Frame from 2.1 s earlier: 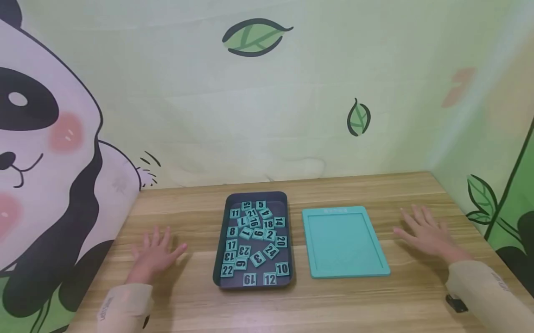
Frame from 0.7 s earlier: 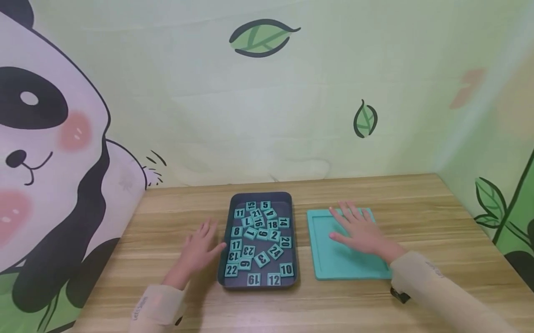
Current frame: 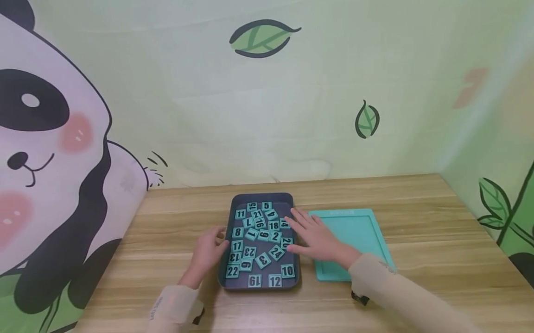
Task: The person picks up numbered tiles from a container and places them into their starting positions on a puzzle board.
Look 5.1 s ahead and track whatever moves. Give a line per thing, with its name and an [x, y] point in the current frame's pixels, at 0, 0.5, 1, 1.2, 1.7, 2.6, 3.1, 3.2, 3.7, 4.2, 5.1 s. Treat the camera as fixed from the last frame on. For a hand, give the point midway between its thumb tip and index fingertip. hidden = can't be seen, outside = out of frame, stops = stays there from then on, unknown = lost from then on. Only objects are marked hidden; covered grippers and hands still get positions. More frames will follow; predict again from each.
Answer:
teal number 1 tile: [252, 234] [252, 234] [252, 234] [252, 234] [252, 234] [251, 239] [250, 238] [250, 238] [251, 238] [252, 239] [271, 227]
right hand: [283, 227] [265, 229] [257, 227] [254, 227] [249, 229] [249, 231] [245, 232] [245, 232] [247, 231] [249, 232] [268, 222]

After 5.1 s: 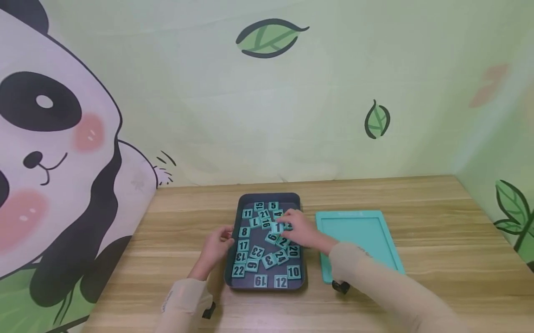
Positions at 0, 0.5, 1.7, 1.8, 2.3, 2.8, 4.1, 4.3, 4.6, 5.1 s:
teal number 1 tile: [277, 228] [316, 215] [327, 222] stops
teal number 2 tile: [284, 242] [284, 242] [284, 242] [284, 242] [284, 242] [284, 242] [284, 235] [288, 228] [306, 220] [333, 215]
right hand: [275, 222] [309, 211] [320, 218] [319, 217] [297, 220] [279, 232] [280, 228] [285, 224] [301, 216] [326, 212]

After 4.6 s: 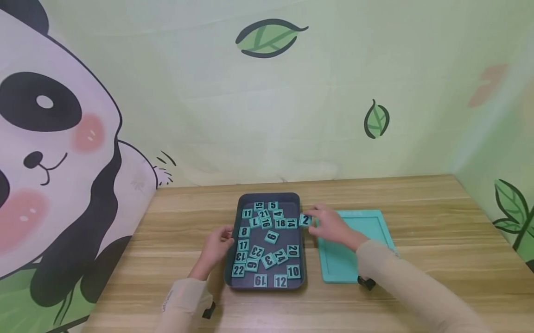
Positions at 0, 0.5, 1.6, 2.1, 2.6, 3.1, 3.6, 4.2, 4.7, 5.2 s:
teal number 2 tile: [305, 220] [333, 215] [338, 222] stops
right hand: [301, 216] [325, 212] [331, 219] [328, 217] [314, 216] [291, 224] [269, 245] [263, 252] [262, 257] [262, 259]

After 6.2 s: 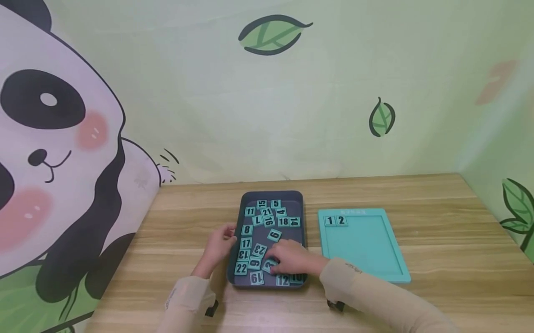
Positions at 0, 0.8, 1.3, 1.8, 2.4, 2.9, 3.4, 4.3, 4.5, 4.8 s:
teal number 3 tile: [270, 265] [268, 266] [276, 249] [307, 230] [343, 219] [354, 219] stops
right hand: [263, 258] [265, 258] [273, 243] [300, 225] [333, 216] [344, 214] [343, 216] [314, 208] [301, 207] [286, 208]

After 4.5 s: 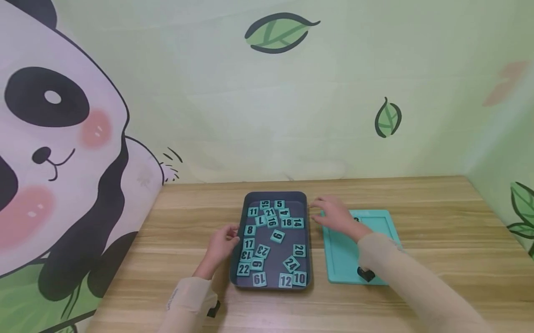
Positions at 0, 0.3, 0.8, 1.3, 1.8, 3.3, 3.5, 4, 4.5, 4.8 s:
teal number 4 tile: [285, 213] [285, 213] [285, 212] [286, 216] [285, 219] [333, 214] [350, 213] [370, 219] stops
right hand: [305, 208] [289, 209] [279, 209] [281, 212] [279, 216] [325, 210] [340, 209] [360, 214] stops

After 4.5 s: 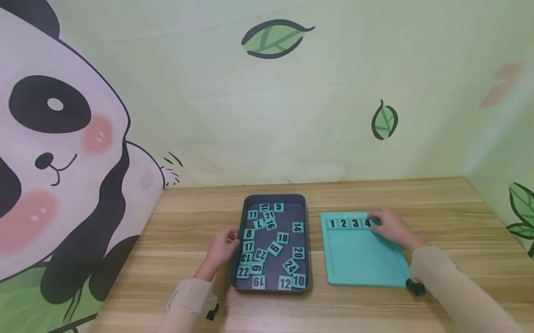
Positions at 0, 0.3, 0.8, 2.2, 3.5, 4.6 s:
teal number 5 tile: [279, 207] [279, 207] [279, 207] [279, 207] [282, 216] [324, 226]
right hand: [357, 218] [356, 218] [345, 210] [275, 208] [277, 211] [316, 222]

